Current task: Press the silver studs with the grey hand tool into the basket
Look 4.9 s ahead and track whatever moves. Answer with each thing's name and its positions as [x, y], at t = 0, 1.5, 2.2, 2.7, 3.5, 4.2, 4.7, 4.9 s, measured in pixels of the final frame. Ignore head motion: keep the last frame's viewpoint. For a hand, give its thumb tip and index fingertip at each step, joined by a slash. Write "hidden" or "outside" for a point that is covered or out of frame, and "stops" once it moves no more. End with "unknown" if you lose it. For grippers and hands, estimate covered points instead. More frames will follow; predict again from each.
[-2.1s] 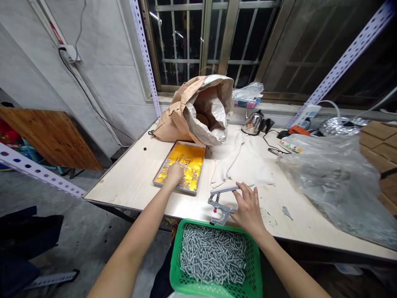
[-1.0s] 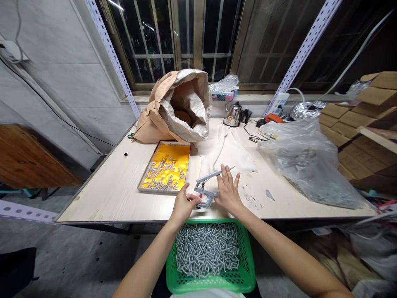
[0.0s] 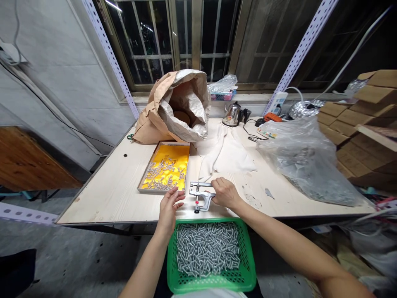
grey hand press pliers: [204, 194] [209, 217] [216, 206] [212, 196] [210, 199] [207, 196] [208, 199] [207, 203]
silver stud: [197, 205] [203, 230] hidden hidden hidden hidden hidden hidden
silver stud: hidden hidden hidden [198, 200] [203, 208] [203, 203] [201, 210] [199, 213]
left hand: [179, 192]/[178, 188] [205, 231]/[206, 233] [164, 173]/[164, 173] [199, 197]/[197, 199] [207, 208]/[204, 211] [191, 194]/[197, 201] [205, 209]/[204, 214] [200, 212]/[202, 218]
right hand: [211, 191]/[213, 187] [223, 214]/[214, 186] [227, 204]/[223, 184] [224, 198]/[221, 177] [224, 200]/[219, 180] [218, 196]/[217, 194] [217, 196]/[214, 179] [218, 200]/[216, 180]

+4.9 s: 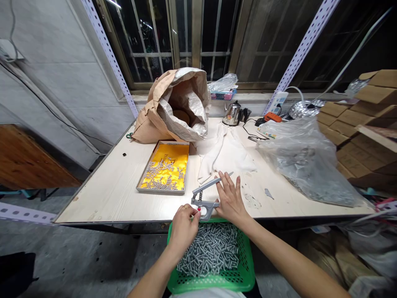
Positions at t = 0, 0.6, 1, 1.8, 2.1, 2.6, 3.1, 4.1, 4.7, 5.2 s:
grey hand press pliers: [207, 203] [218, 210] [214, 207] [212, 201] [209, 195] [209, 196] [208, 197] [211, 199] [218, 202] [212, 193]
silver stud: hidden hidden hidden [166, 167] [197, 198] [201, 204] [201, 206] [192, 208] hidden hidden
left hand: [199, 212]/[201, 218] [199, 241]/[200, 237] [159, 168]/[161, 166] [166, 168]/[166, 168] [195, 194]/[187, 184] [203, 202]/[192, 192] [204, 206]/[193, 191] [194, 211]/[194, 215] [160, 169]/[159, 169] [179, 178]/[177, 180]
right hand: [218, 200]/[215, 180] [227, 203]/[223, 181] [223, 202]/[221, 185] [221, 198]/[219, 181] [218, 195]/[217, 175] [216, 195]/[217, 175] [217, 195]/[216, 181] [220, 197]/[218, 179] [224, 198]/[225, 184] [220, 193]/[220, 178]

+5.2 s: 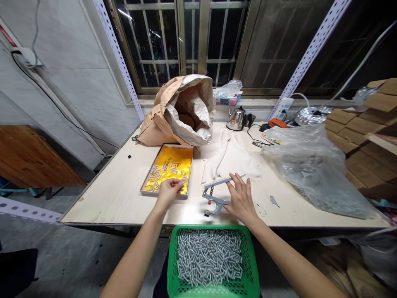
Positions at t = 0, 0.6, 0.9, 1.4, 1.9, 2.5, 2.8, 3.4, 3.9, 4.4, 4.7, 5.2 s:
grey hand press pliers: [216, 199] [213, 198] [212, 201] [212, 200] [208, 194] [215, 206] [220, 206] [215, 200] [213, 203] stops
silver stud: [183, 184] [203, 205] [205, 209] [204, 208] [203, 201] [196, 212] hidden hidden hidden hidden hidden hidden
silver stud: hidden hidden hidden hidden hidden hidden hidden [202, 204] [204, 213] stops
left hand: [183, 182]/[181, 183] [207, 206]/[204, 208] [208, 211]/[204, 212] [207, 211]/[205, 211] [197, 198]/[201, 204] [198, 215]/[196, 220] [173, 182]/[174, 182] [203, 201]/[201, 203] [208, 214]/[204, 215] [208, 219]/[203, 219] [209, 216]/[204, 218] [208, 215]/[203, 216]
right hand: [224, 199]/[225, 183] [221, 199]/[221, 181] [223, 202]/[221, 183] [221, 197]/[220, 187] [217, 195]/[218, 192] [225, 204]/[223, 188] [228, 205]/[228, 190] [222, 201]/[225, 184] [220, 204]/[221, 184] [221, 206]/[220, 185] [222, 205]/[221, 184] [219, 199]/[220, 188]

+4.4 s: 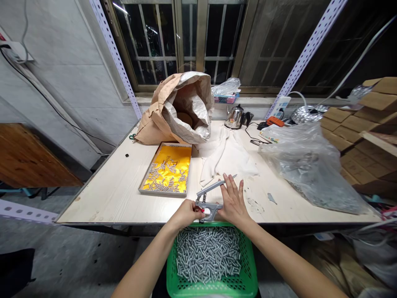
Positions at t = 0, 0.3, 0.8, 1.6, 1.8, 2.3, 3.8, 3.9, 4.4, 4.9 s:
grey hand press pliers: [210, 204] [211, 202] [210, 201] [206, 198] [208, 200] [218, 202] [212, 198] stops
left hand: [207, 216]/[202, 217] [207, 214]/[202, 216] [207, 213]/[202, 214] [205, 208]/[201, 213] [197, 207]/[197, 213] [167, 177]/[165, 179] [205, 202]/[202, 203] [206, 203]/[203, 204] [207, 204]/[203, 205] [207, 207]/[203, 208]
right hand: [219, 204]/[218, 183] [220, 202]/[219, 182] [217, 196]/[218, 186] [212, 194]/[215, 184] [219, 197]/[218, 181] [230, 200]/[228, 184] [225, 200]/[221, 181] stops

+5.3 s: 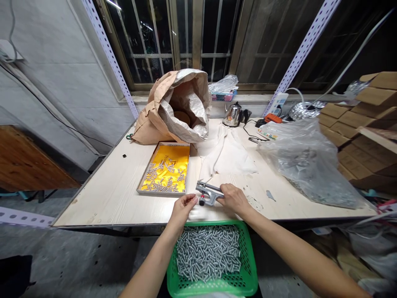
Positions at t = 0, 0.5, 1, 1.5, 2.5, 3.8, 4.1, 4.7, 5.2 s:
grey hand press pliers: [210, 193] [206, 197] [209, 204] [219, 211] [213, 198] [207, 202] [207, 201] [206, 202] [205, 197]
silver stud: [202, 199] [199, 208] [201, 214] hidden hidden hidden hidden hidden hidden
silver stud: hidden hidden hidden hidden [187, 191] [199, 212] [199, 211] [199, 213] [201, 203]
left hand: [199, 198]/[198, 196] [205, 205]/[203, 212] [202, 215]/[203, 221] [202, 236]/[200, 240] [187, 193]/[186, 190] [205, 214]/[200, 217] [203, 213]/[198, 214] [204, 213]/[199, 216] [193, 195]/[198, 206]
right hand: [218, 195]/[220, 191] [214, 195]/[216, 187] [221, 203]/[219, 184] [225, 202]/[228, 181] [222, 198]/[222, 180] [216, 199]/[215, 188] [217, 199]/[214, 183] [216, 198]/[215, 186] [214, 196]/[215, 194]

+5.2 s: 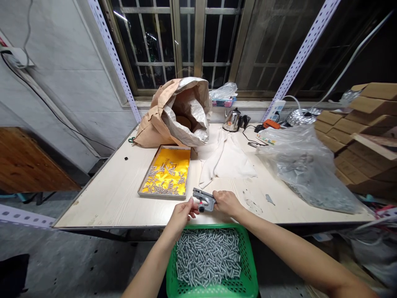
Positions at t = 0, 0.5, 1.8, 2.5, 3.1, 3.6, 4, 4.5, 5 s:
grey hand press pliers: [205, 199] [204, 205] [217, 205] [207, 198] [207, 203] [206, 201] [204, 197] [202, 201] [211, 202]
silver stud: [201, 206] [197, 215] hidden hidden hidden hidden hidden hidden hidden
left hand: [194, 197]/[199, 208] [200, 215]/[197, 223] [159, 178]/[161, 176] [200, 203]/[191, 188] [202, 214]/[192, 188] [198, 206]/[187, 187] [189, 196]/[194, 204] [198, 209]/[197, 215] [183, 210]/[183, 216]
right hand: [214, 199]/[215, 197] [215, 201]/[212, 187] [228, 202]/[226, 186] [220, 196]/[216, 180] [220, 203]/[216, 182] [216, 197]/[214, 187] [214, 198]/[215, 198] [211, 197]/[210, 184] [221, 201]/[222, 183]

